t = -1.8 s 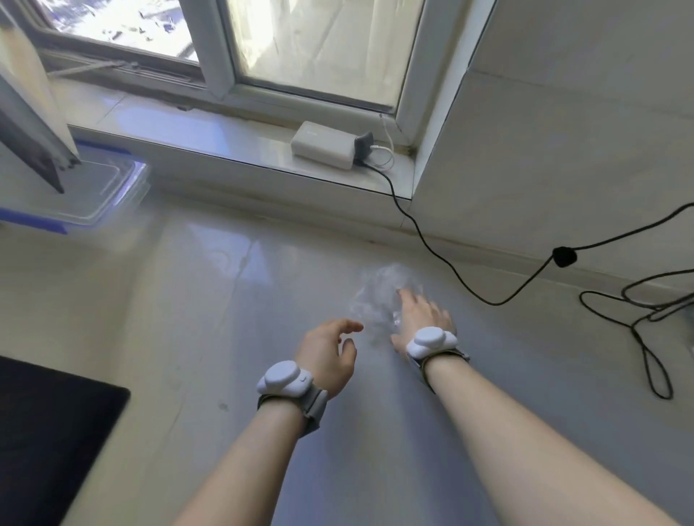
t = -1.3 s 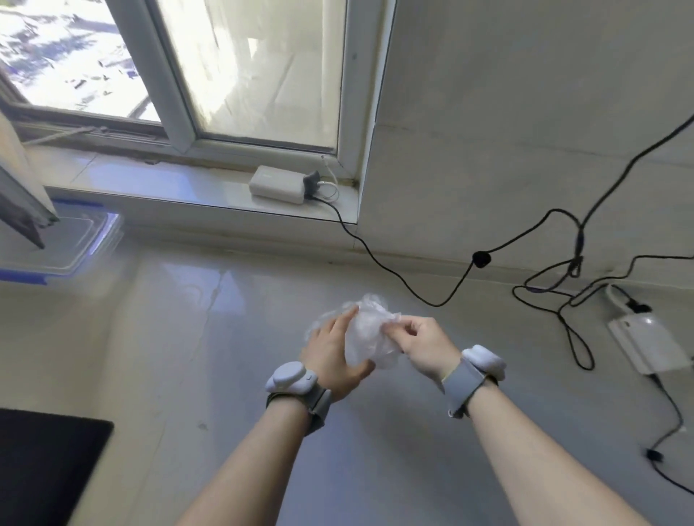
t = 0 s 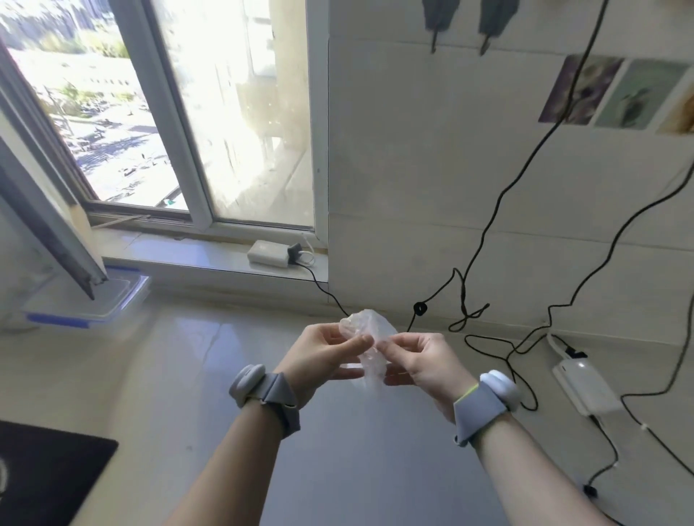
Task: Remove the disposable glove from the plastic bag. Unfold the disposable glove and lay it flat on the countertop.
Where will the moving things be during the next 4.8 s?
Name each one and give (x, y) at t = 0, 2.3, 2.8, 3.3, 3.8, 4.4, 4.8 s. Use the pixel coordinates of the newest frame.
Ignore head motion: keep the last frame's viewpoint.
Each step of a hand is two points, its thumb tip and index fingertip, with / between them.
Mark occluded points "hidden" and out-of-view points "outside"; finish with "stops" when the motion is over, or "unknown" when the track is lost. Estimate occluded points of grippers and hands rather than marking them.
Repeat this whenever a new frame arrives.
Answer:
clear plastic bag: (368, 338) (318, 351) (235, 362) stops
translucent disposable glove: hidden (334, 351) (359, 353) (355, 371) (377, 393) (371, 405) (366, 432)
translucent disposable glove: hidden (329, 348) (359, 350) (351, 366) (369, 380) (368, 383) (323, 375)
left hand: (373, 336)/(375, 344) (264, 333)/(273, 339) (184, 367)/(182, 380) (358, 366)/(354, 367) (342, 368)/(341, 385) (362, 388)/(364, 398) (304, 373)/(316, 386)
right hand: (373, 342)/(372, 350) (318, 352)/(307, 342) (338, 353)/(339, 351) (345, 371)/(331, 348) (382, 370)/(374, 376) (360, 398)/(369, 390) (369, 415)/(367, 392)

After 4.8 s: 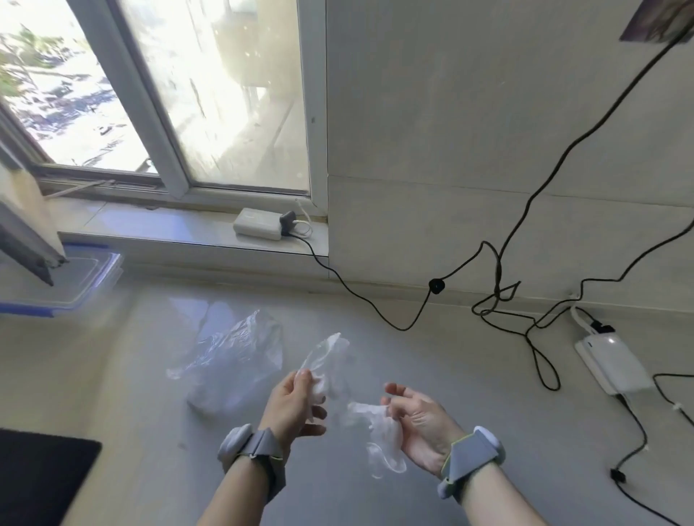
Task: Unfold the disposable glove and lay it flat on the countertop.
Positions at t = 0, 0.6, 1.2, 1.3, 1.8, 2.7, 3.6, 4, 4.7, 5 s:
translucent disposable glove: (382, 437) (415, 403) (413, 405) (414, 403) (403, 415) (384, 430) (383, 470) (380, 484) (377, 478) (370, 476)
translucent disposable glove: (329, 371) (247, 391) stops
left hand: (307, 371)/(321, 383) (407, 380)/(418, 401) (415, 408)/(401, 397) (407, 416)/(398, 411) (368, 393)/(376, 400) (375, 396)/(373, 394) (330, 455)/(329, 442) (329, 486)/(339, 453) (337, 454)/(323, 465) (320, 448)/(319, 461)
right hand: (384, 417)/(380, 390) (415, 386)/(422, 366) (412, 393)/(409, 400) (417, 386)/(408, 392) (419, 392)/(411, 389) (407, 415)/(399, 445) (411, 472)/(411, 488) (400, 432)/(417, 469) (409, 445)/(417, 437) (402, 445)/(405, 448)

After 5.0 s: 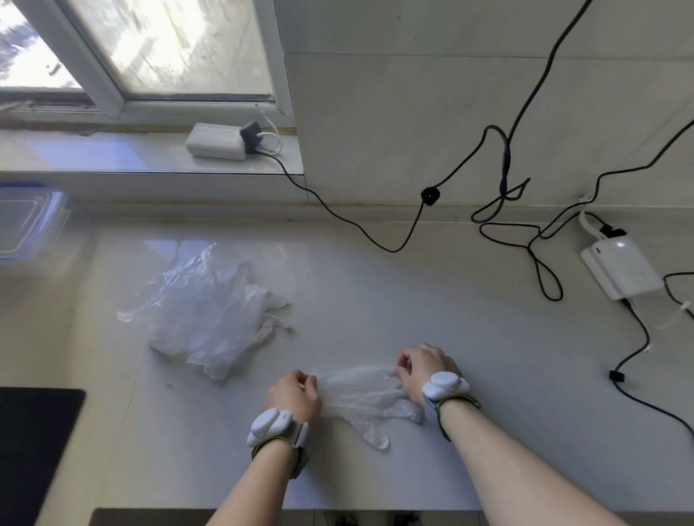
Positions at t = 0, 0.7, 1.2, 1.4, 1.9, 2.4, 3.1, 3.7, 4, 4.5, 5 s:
translucent disposable glove: (363, 398) (356, 411) stops
translucent disposable glove: (230, 328) (230, 328) (230, 328) (230, 328) (230, 328) (225, 327) (337, 349) (369, 372) (389, 359) (369, 405) (364, 411)
left hand: (313, 375)/(313, 387) (333, 414)/(349, 381) (334, 462)/(348, 423) (322, 457)/(330, 421) (328, 472)/(336, 425) (219, 361)/(205, 348) (339, 387)/(349, 351) (325, 359)/(335, 360) (343, 341)/(352, 328) (316, 402)/(316, 391) (315, 400)/(310, 391)
right hand: (398, 365)/(401, 368) (373, 455)/(374, 434) (367, 429)/(365, 406) (381, 422)/(384, 389) (382, 446)/(388, 393) (380, 389)/(389, 345) (347, 327)/(323, 340) (377, 395)/(370, 385) (396, 389)/(393, 380) (359, 447)/(364, 442) (415, 403)/(423, 426)

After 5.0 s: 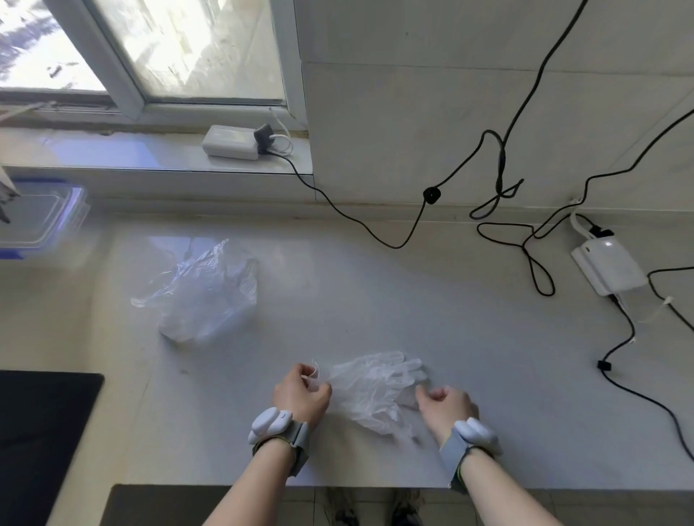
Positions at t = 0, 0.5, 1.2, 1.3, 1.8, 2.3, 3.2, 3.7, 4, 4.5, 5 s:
translucent disposable glove: (372, 388) (369, 377) stops
left hand: (323, 384)/(318, 376) (321, 362)/(328, 366) (320, 374)/(318, 360) (335, 384)/(348, 364) (343, 417)/(343, 379) (381, 383)/(385, 349) (369, 378)/(361, 343) (350, 403)/(325, 348) (339, 414)/(314, 351) (320, 418)/(306, 364) (363, 504)/(368, 483)
right hand: (417, 387)/(424, 409) (408, 376)/(408, 371) (416, 364)/(420, 349) (395, 380)/(391, 366) (398, 411)/(394, 377) (384, 360)/(378, 329) (374, 372)/(371, 334) (377, 412)/(389, 341) (382, 422)/(398, 342) (387, 416)/(401, 358) (441, 499)/(434, 460)

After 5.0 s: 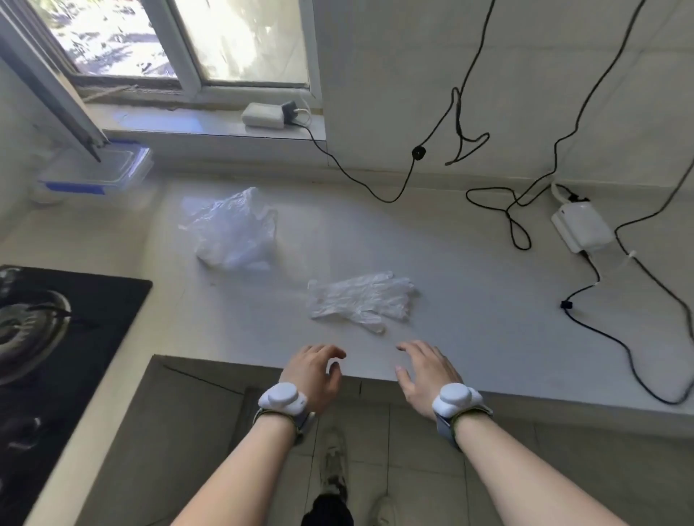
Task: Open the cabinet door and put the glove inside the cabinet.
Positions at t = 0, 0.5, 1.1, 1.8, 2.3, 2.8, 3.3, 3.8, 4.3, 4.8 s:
white cabinet door: (314, 385) (314, 385) (314, 385) (243, 406) (209, 448) (158, 474) (134, 484) (149, 492) (171, 433) (171, 433)
left hand: (336, 364)/(343, 354) (315, 403)/(318, 378) (265, 434)/(266, 406) (274, 423)/(272, 405) (256, 508)/(249, 481) outside outside outside (171, 482)/(178, 476) (325, 329)/(334, 322)
right hand: (398, 366)/(398, 345) (368, 409)/(357, 392) (330, 408)/(337, 378) (320, 414)/(314, 411) (252, 485)/(256, 494) outside outside (161, 510)/(166, 503) (272, 407)/(271, 410) (399, 342)/(391, 344)

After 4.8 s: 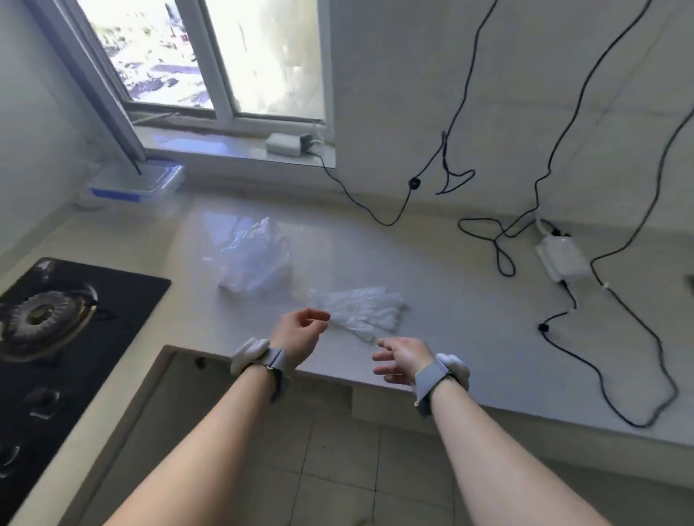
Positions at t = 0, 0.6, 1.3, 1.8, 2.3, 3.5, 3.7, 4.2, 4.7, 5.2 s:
translucent disposable glove: (361, 311) (361, 311) (356, 321) (340, 348) (330, 394) (296, 449) (304, 440) (306, 383) (317, 373) (316, 372)
translucent disposable glove: (361, 308) (361, 308) (357, 318) (341, 346) (330, 392) (295, 447) (304, 439) (306, 382) (317, 372) (316, 371)
left hand: (321, 324)/(330, 319) (344, 300)/(348, 286) (323, 318)/(326, 317) (338, 325)/(339, 334) (326, 385)/(332, 371) (284, 456)/(289, 437) (295, 449)/(293, 432) (298, 389)/(301, 372) (308, 373)/(303, 359) (308, 375)/(305, 366)
right hand: (386, 343)/(379, 346) (401, 325)/(393, 327) (351, 326)/(352, 330) (338, 325)/(329, 356) (326, 368)/(319, 367) (296, 446)/(292, 436) (306, 441)/(300, 432) (308, 383)/(308, 378) (317, 381)/(320, 374) (315, 376)/(327, 362)

